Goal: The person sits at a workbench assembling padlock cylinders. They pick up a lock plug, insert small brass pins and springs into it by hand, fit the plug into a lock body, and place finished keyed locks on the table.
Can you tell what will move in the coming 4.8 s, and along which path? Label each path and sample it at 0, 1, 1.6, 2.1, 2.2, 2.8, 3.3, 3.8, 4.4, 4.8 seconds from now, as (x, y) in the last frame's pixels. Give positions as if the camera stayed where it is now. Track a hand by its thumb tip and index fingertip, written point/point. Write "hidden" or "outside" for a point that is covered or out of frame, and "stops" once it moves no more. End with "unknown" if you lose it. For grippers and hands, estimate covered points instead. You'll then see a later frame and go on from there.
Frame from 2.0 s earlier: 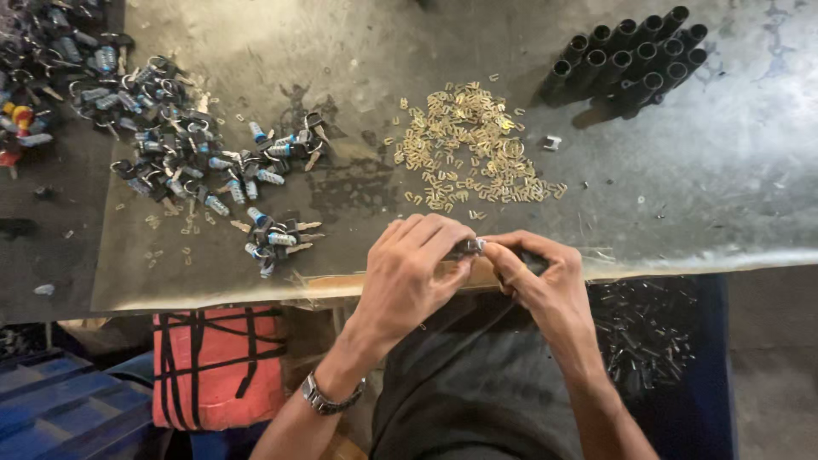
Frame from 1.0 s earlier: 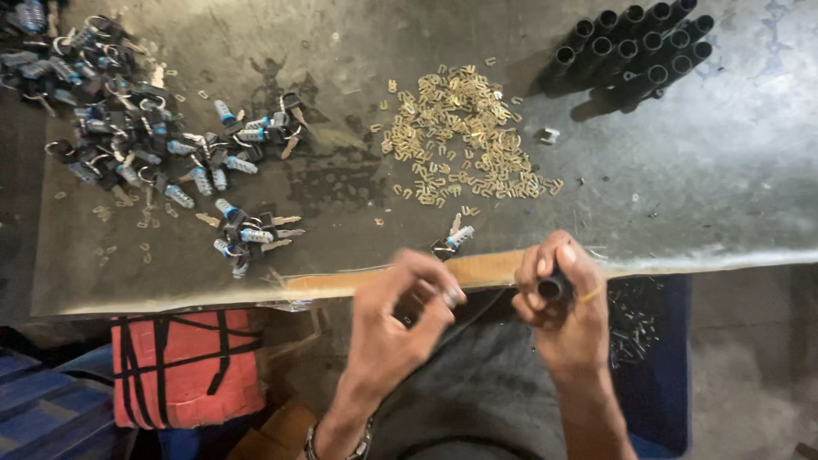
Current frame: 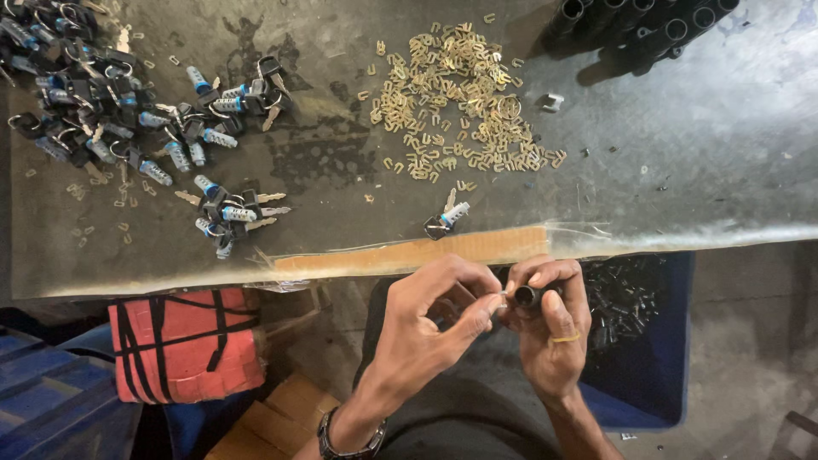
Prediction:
black tubular lock body: (528, 296) (528, 297) (534, 300) (553, 297) (555, 301) (556, 283) (572, 323) (622, 354) (587, 334) (560, 352)
silver and blue lock plug with keys: (449, 218) (449, 218) (449, 218) (449, 218) (449, 218) (457, 235) (503, 321) (553, 354) (526, 357) (517, 345)
left hand: (495, 304)/(491, 288) (523, 318)/(521, 283) (523, 320)/(529, 282) (501, 284)/(493, 250) (492, 275)/(484, 244) (469, 262)/(461, 239) (522, 358)/(515, 271) (526, 372)/(538, 318) (521, 370)/(526, 389) (502, 345)/(494, 383)
right hand: (556, 296)/(539, 283) (547, 302)/(535, 286) (547, 306)/(538, 289) (577, 295)/(551, 286) (579, 296)/(551, 285) (512, 287)/(523, 269) (520, 332)/(527, 310) (562, 365)/(568, 338) (597, 340)/(555, 324) (582, 322)/(559, 328)

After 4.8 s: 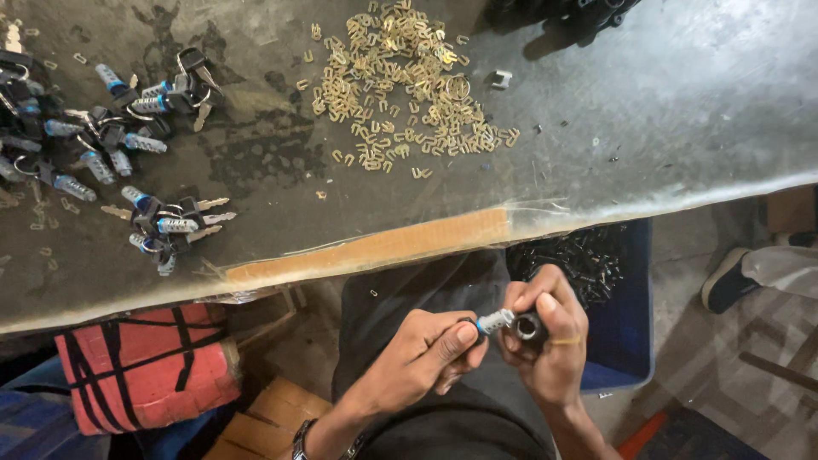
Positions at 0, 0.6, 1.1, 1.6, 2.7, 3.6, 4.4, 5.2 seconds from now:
silver and blue lock plug with keys: (488, 325) (490, 332) (522, 331) hidden hidden hidden hidden hidden
silver and blue lock plug with keys: (174, 225) (174, 225) (174, 225) (186, 221) (459, 286) (471, 286) (471, 283) (466, 291)
small brass U-shaped clip: hidden hidden hidden hidden hidden hidden (439, 279) (458, 288)
left hand: (471, 327)/(468, 366) (476, 347)/(457, 345) (510, 346)/(507, 322) (194, 225)/(173, 190) (324, 201)/(347, 145) (402, 279)/(406, 271) (431, 283)/(429, 272) (451, 296)/(445, 284)
right hand: (547, 295)/(527, 304) (523, 310)/(526, 314) (533, 299)/(532, 322) (587, 267)/(585, 259) (462, 305)/(431, 297) (473, 299)/(469, 284) (482, 292)/(456, 291) (481, 304)/(470, 303)

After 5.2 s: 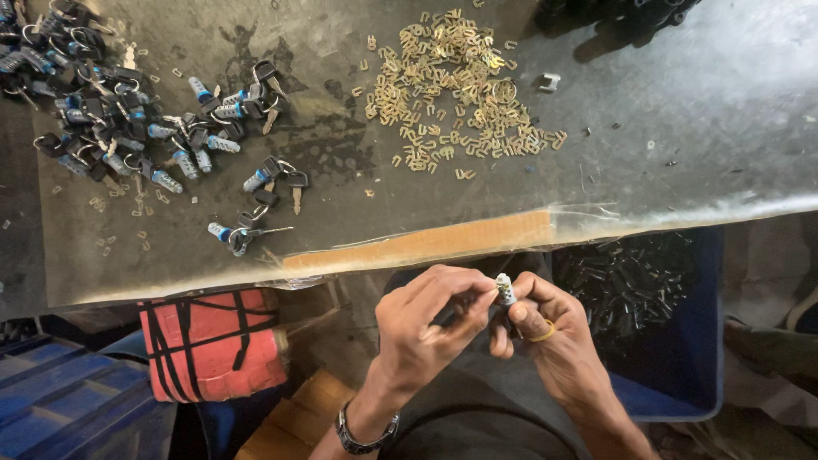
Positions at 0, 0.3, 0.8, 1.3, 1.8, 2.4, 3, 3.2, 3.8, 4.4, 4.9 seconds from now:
silver and blue lock plug with keys: (505, 293) (508, 293) (504, 324) (452, 310) (461, 272) (487, 304) (499, 313) (509, 316) (542, 322) (541, 327) (487, 211)
black tubular lock body: (658, 11) (658, 11) (658, 11) (658, 11) (729, 151) (608, 302) (551, 314) (549, 316) (560, 320) (571, 325) (531, 209)
left hand: (487, 294)/(482, 281) (488, 298)/(488, 282) (493, 332)/(495, 311) (448, 313)/(456, 307) (440, 278)/(479, 252) (463, 306)/(477, 347) (479, 317)/(490, 352) (497, 324)/(487, 341) (525, 334)/(521, 323) (532, 335)/(524, 327) (470, 226)/(475, 212)
right hand: (519, 306)/(508, 304) (520, 307)/(511, 308) (553, 313)/(544, 290) (653, 33)/outside (741, 154)/(782, 121) (621, 320)/(606, 276) (577, 304)/(558, 292) (563, 309)/(557, 293) (552, 292)/(556, 316) (560, 290)/(563, 314) (543, 177)/(517, 197)

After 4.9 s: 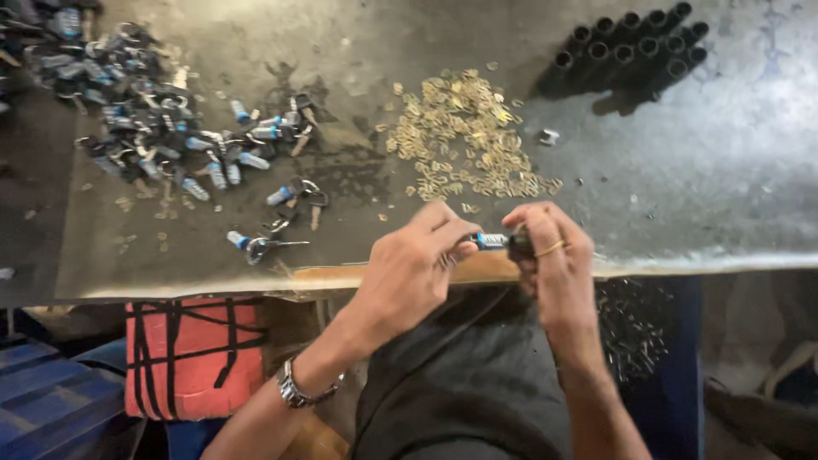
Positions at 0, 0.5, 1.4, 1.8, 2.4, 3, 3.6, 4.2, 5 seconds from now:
silver and blue lock plug with keys: (486, 240) (477, 219) (434, 233) stops
black tubular lock body: (524, 243) (518, 234) (515, 283) (518, 306) (512, 321) (509, 318) (506, 318) (567, 335) hidden
small silver metal insert: hidden (527, 236) (489, 270) (477, 293) (494, 314) hidden hidden hidden hidden
left hand: (470, 252)/(475, 241) (455, 230)/(451, 208) (477, 287)/(469, 251) (474, 306)/(471, 291) (484, 338)/(491, 320) (479, 340)/(493, 315) (483, 327)/(481, 304) (454, 263)/(448, 257) (432, 268)/(429, 262)
right hand: (536, 216)/(512, 232) (479, 220)/(480, 225) (511, 272)/(492, 275) (536, 285)/(502, 293) (532, 293)/(516, 300) (527, 293)/(512, 302) (529, 295)/(512, 308) (587, 316)/(573, 325) (504, 314)/(499, 289)

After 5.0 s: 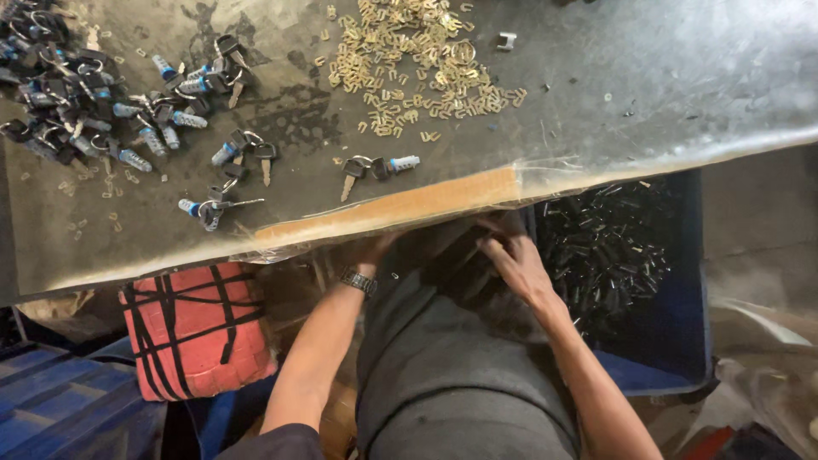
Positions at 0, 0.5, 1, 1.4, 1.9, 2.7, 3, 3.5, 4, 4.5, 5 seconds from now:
silver and blue lock plug with keys: (394, 166) (394, 166) (394, 166) (394, 166) (394, 166) (394, 166) (394, 166) (394, 166) (394, 166) (390, 182) (461, 256)
black tubular lock body: hidden hidden (520, 260) (535, 266) (510, 265) (505, 264) (503, 264) (504, 260) (513, 255) (498, 227) (509, 235)
left hand: (409, 208)/(405, 203) (434, 216)/(433, 212) (432, 191)/(427, 186) (364, 170)/(360, 166) (409, 276)/(413, 273) (494, 274)/(483, 243) (498, 272)/(486, 242) (501, 269)/(492, 225) (437, 215)/(422, 182) (382, 180)/(377, 173) (430, 246)/(440, 247)
right hand: (487, 242)/(481, 219) (488, 243)/(477, 233) (531, 240)/(515, 252) (554, 246)/(530, 258) (531, 251)/(507, 259) (520, 254)/(502, 251) (519, 256)/(504, 251) (520, 253)/(504, 246) (530, 247)/(512, 243) (457, 238)/(468, 212) (465, 253)/(465, 231)

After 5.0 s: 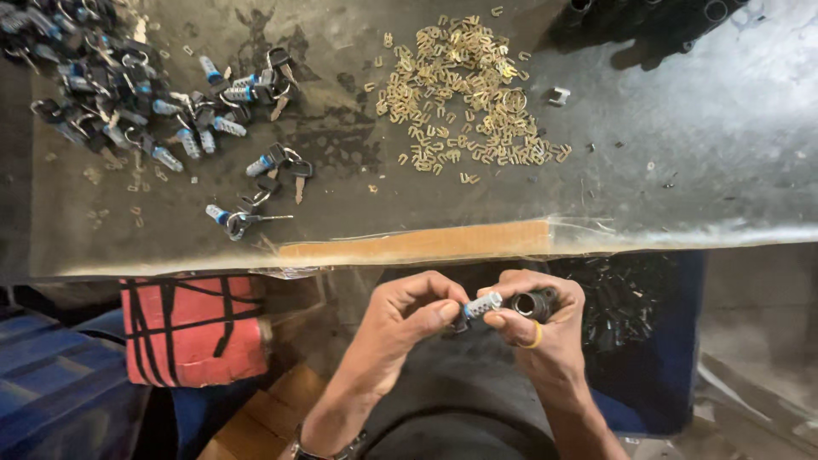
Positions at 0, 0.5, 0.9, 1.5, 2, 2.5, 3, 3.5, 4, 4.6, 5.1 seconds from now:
silver and blue lock plug with keys: (477, 308) (495, 317) (489, 318) (508, 329) (539, 324) hidden hidden hidden hidden hidden hidden
black tubular lock body: (533, 304) (543, 309) (536, 322) (543, 332) (552, 330) hidden hidden hidden hidden hidden hidden
silver and blue lock plug with keys: (262, 164) (262, 164) (262, 164) (262, 164) (262, 164) (277, 162) (451, 274) (561, 315) (530, 284) (520, 296) (517, 300)
left hand: (454, 306)/(463, 306) (466, 325)/(482, 347) (458, 320)/(472, 356) (492, 338)/(464, 342) (513, 338)/(511, 329) (291, 193)/(289, 162) (424, 254)/(420, 247) (498, 251)/(477, 175) (469, 267)/(470, 255) (492, 293)/(493, 281) (501, 302)/(501, 287)
right hand: (486, 315)/(487, 290) (501, 326)/(504, 300) (567, 307)/(546, 298) (565, 312)/(560, 310) (551, 309)/(549, 322) (640, 302)/(657, 294) (460, 293)/(482, 263) (540, 312)/(546, 300) (529, 292)/(510, 281) (533, 303)/(524, 302) (532, 306)/(525, 311)

